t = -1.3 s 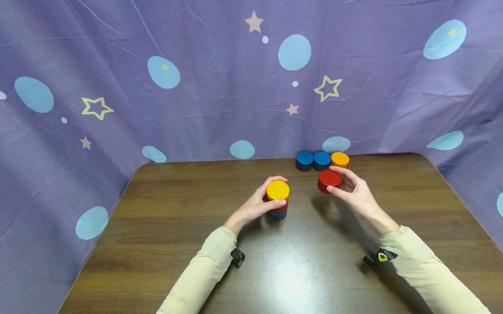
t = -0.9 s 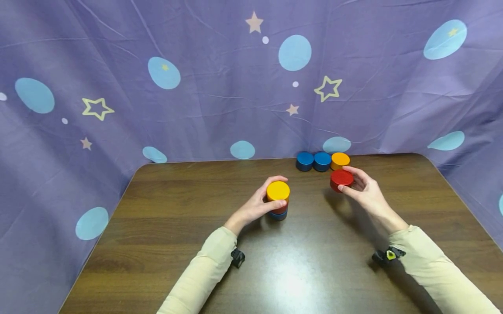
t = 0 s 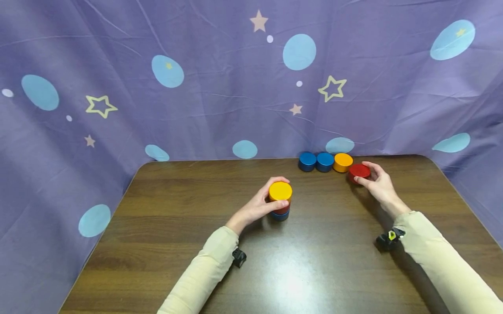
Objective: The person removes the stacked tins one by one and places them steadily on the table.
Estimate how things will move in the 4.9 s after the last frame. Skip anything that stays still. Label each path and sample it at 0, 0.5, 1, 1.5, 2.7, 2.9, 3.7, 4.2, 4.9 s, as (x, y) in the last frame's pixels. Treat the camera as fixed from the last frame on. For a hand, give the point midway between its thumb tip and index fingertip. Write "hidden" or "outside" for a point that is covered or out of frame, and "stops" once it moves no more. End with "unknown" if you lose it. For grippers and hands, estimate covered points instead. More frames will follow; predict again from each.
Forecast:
red round tin: (359, 174) (365, 167) (361, 162) stops
right hand: (353, 170) (360, 162) (356, 159) (358, 158) (339, 176) (335, 180) (302, 193) (284, 190) (280, 189)

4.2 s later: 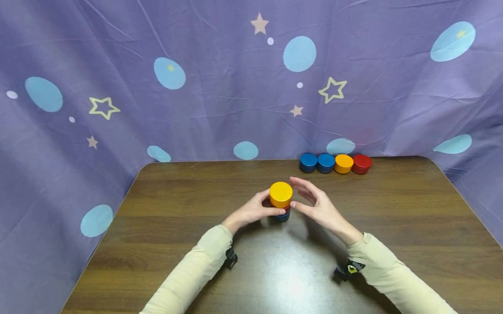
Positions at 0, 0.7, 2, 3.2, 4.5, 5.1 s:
yellow round tin: (281, 194) (286, 193) (329, 194) (370, 181) (381, 165) (379, 164)
right hand: (285, 191) (280, 190) (324, 191) (365, 177) (379, 161) (377, 160)

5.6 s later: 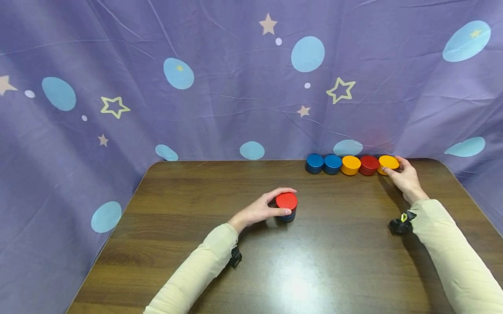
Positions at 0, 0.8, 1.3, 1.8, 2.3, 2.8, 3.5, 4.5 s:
red round tin: (287, 203) (287, 203) (287, 203) (287, 203) (287, 203) (287, 203) (287, 204) (319, 192)
right hand: (386, 161) (387, 157) (363, 168) (338, 183) (315, 191) (292, 198) (286, 201) (316, 190)

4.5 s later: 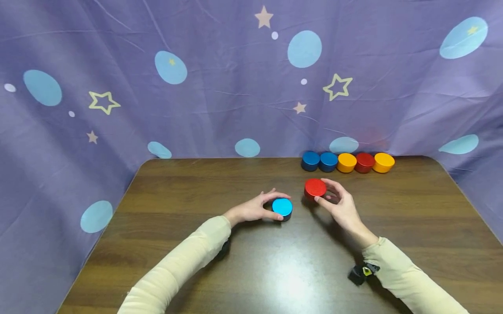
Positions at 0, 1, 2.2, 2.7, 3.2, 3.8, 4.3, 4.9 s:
red round tin: (315, 190) (331, 179) stops
blue round tin: (282, 208) (281, 209) (283, 209) (285, 208) (290, 196) (299, 185) (305, 178) (310, 175)
left hand: (280, 207) (281, 208) (282, 209) (284, 206) (289, 194) (297, 183) (302, 175) (304, 173)
right hand: (313, 188) (330, 177) (336, 181) (336, 190) (341, 194) (345, 200) (351, 199) (349, 202)

